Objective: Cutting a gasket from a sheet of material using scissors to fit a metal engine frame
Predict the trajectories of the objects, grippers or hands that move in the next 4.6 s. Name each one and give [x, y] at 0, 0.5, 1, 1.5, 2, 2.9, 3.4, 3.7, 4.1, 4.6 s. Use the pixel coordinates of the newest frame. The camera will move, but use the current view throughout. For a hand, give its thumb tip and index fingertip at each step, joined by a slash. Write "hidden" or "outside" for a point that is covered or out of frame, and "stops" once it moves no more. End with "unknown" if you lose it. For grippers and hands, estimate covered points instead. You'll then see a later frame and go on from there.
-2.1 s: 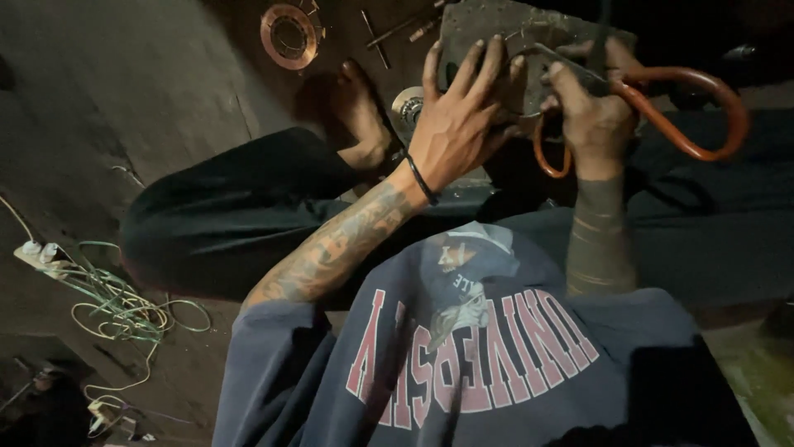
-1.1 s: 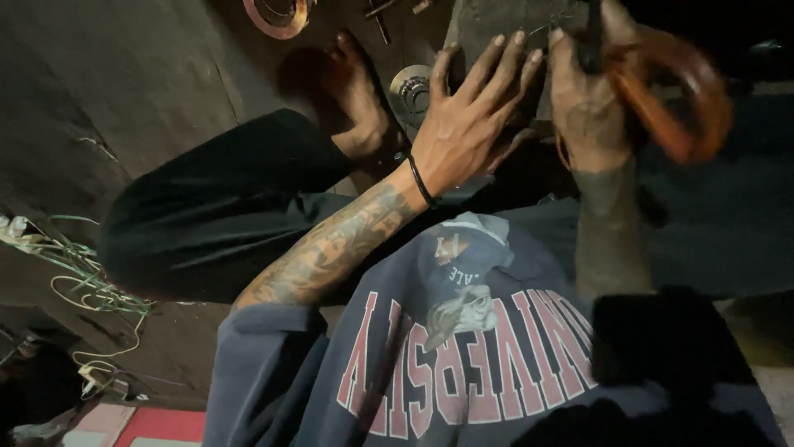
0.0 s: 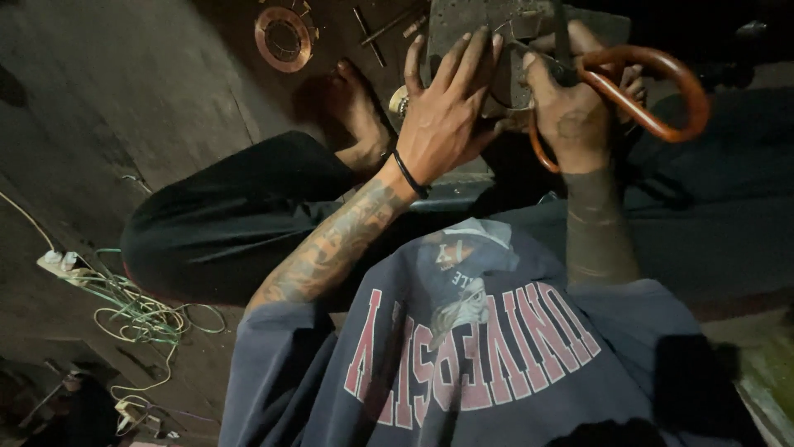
orange-handled scissors: [586, 70] [572, 67] [590, 24] [644, 81] [615, 76] [645, 100] [636, 60] [639, 67] [634, 75] [611, 76]
grey gasket sheet with round hole: [519, 52] [519, 52] [519, 52] [519, 52] [519, 52] [519, 52] [519, 52] [489, 51] [485, 56] [469, 52]
left hand: [503, 119]/[496, 38] [501, 106]/[498, 39] [500, 119]/[497, 37] [498, 111]/[500, 34] [506, 108]/[501, 25] [401, 89]/[386, 40] [393, 81]/[377, 7] [447, 106]/[456, 29] [455, 122]/[461, 11] [475, 125]/[441, 14]
right hand: [531, 62]/[545, 49] [531, 69]/[543, 47] [529, 30]/[538, 28] [581, 51]/[587, 42] [555, 50]/[561, 43] [614, 62]/[623, 46] [625, 14]/[612, 23] [615, 24]/[617, 34] [611, 33]/[597, 45] [562, 39]/[582, 30]

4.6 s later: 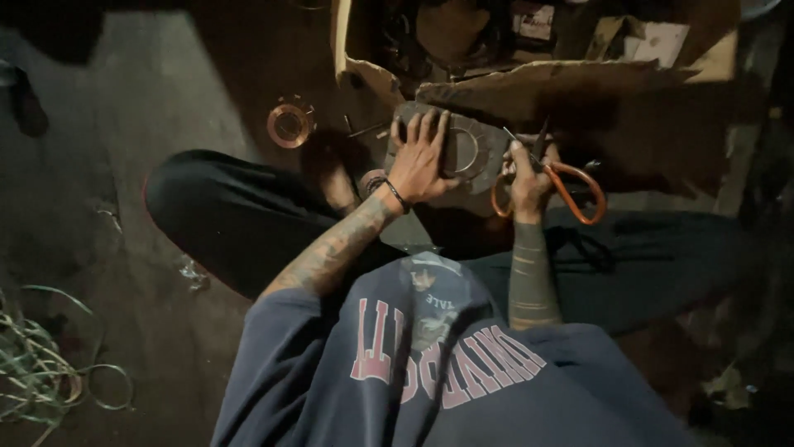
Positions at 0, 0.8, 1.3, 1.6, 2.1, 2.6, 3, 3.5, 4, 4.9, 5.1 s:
orange-handled scissors: [546, 168] [503, 150] [504, 150] [502, 150] [494, 148] [508, 141] [528, 171] [503, 164] [503, 155] [534, 167] [514, 165]
grey gasket sheet with round hole: [453, 145] [466, 147] [469, 152] stops
left hand: [456, 190]/[444, 112] [461, 182]/[456, 123] [465, 183]/[456, 125] [467, 184]/[459, 125] [466, 184]/[460, 131] [469, 178]/[460, 151] [470, 193]/[475, 131] [472, 186]/[467, 132] [473, 180]/[469, 132] [464, 189]/[483, 140] [466, 184]/[470, 133]
right hand: [516, 141]/[527, 139] [479, 140]/[488, 139] [480, 138]/[490, 134] [477, 138]/[488, 134] [475, 130]/[483, 142] [486, 131]/[488, 132] [499, 151]/[499, 154] [480, 148]/[504, 138] [481, 145]/[499, 133] [502, 147]/[505, 149] [486, 152]/[508, 143]

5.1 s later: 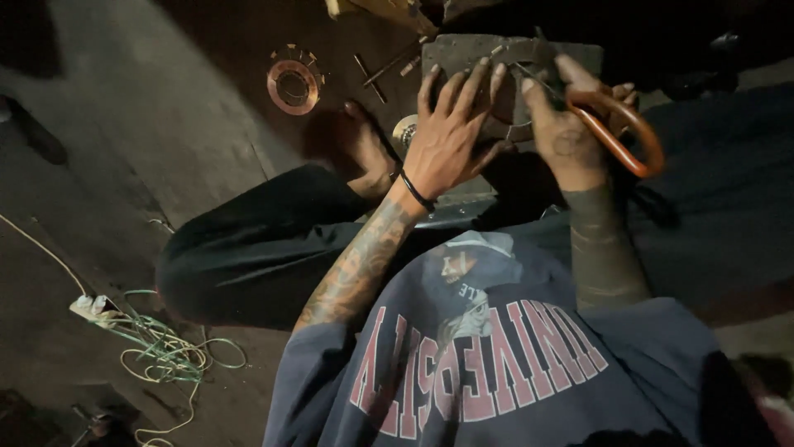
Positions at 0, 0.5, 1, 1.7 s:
orange-handled scissors: [573, 99] [567, 105] [560, 99] [574, 45]
right hand: [529, 88]/[563, 64] [524, 86]/[552, 70] [524, 78]/[536, 85] [531, 64]/[551, 75]

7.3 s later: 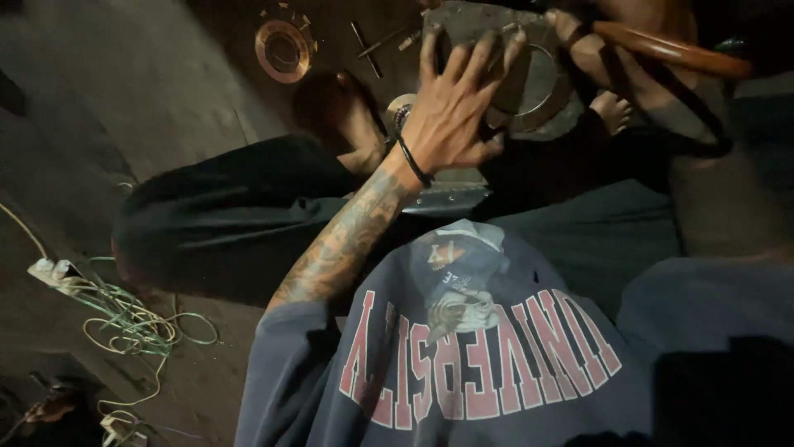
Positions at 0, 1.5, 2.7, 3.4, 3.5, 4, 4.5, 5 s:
orange-handled scissors: [608, 31] [591, 45] [598, 46] [578, 56] [578, 56] [573, 45] outside [598, 58]
left hand: [504, 134]/[510, 54] [487, 146]/[500, 58] [486, 150]/[497, 56] [490, 150]/[502, 53] [491, 149]/[502, 53] [497, 139]/[502, 49] stops
right hand: outside [540, 58]/[543, 25] [550, 57]/[550, 32] [542, 81]/[537, 44] [539, 87]/[537, 54] [549, 61]/[537, 49] [592, 23]/[586, 4] [567, 89]/[575, 37]

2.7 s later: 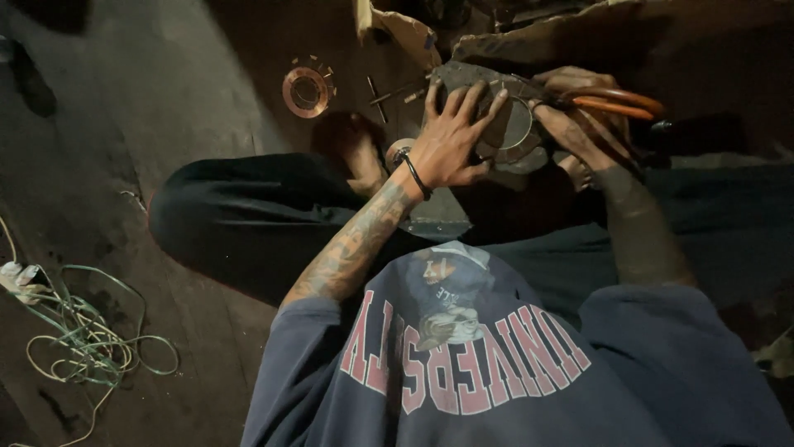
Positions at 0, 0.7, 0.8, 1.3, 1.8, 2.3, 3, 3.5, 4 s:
orange-handled scissors: [573, 98] [566, 89] [566, 87] [560, 86] [602, 69] [579, 94] [571, 84] [562, 83] [592, 84]
left hand: [484, 169]/[502, 92] [488, 169]/[506, 90] [489, 168]/[506, 90] [494, 161]/[506, 86] stops
right hand: [538, 102]/[539, 85] [539, 105]/[537, 78] [537, 108]/[537, 84] [541, 98]/[535, 84] [567, 87]/[563, 73] [555, 116]/[563, 78] [546, 95]/[552, 71] [543, 89]/[540, 80] [589, 104]/[553, 87]

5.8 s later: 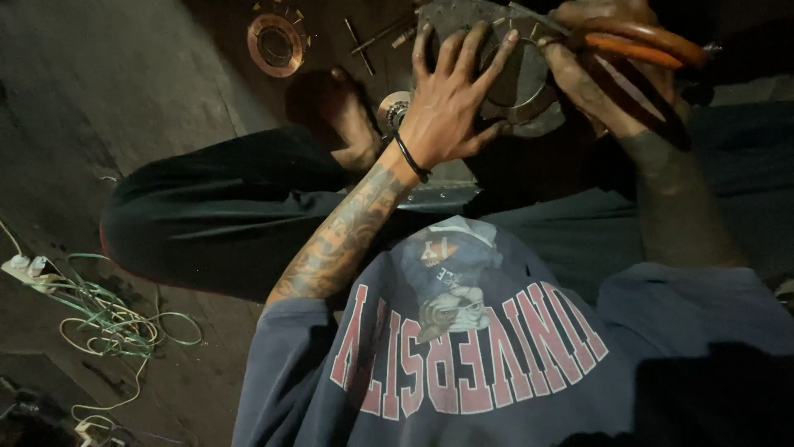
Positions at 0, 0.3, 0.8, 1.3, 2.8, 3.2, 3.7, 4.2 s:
orange-handled scissors: [588, 38] [584, 43] [582, 39] [607, 37] outside [678, 14] [680, 29] [608, 31]
grey gasket sheet with round hole: [499, 65] [499, 65] [499, 65] [499, 65] [499, 65] [484, 93] [485, 88] [509, 78]
left hand: [499, 124]/[510, 37] [497, 125]/[510, 39] [499, 122]/[510, 37] [496, 126]/[511, 39] [498, 122]/[512, 31] [512, 138]/[510, 38] [467, 82]/[476, 36] [480, 79]/[473, 32]
right hand: [560, 47]/[572, 11] [554, 60]/[567, 20] [554, 73]/[561, 32] [573, 56]/[565, 34] outside/[621, 28] [615, 12]/outside [607, 27]/outside [552, 42]/[573, 17]

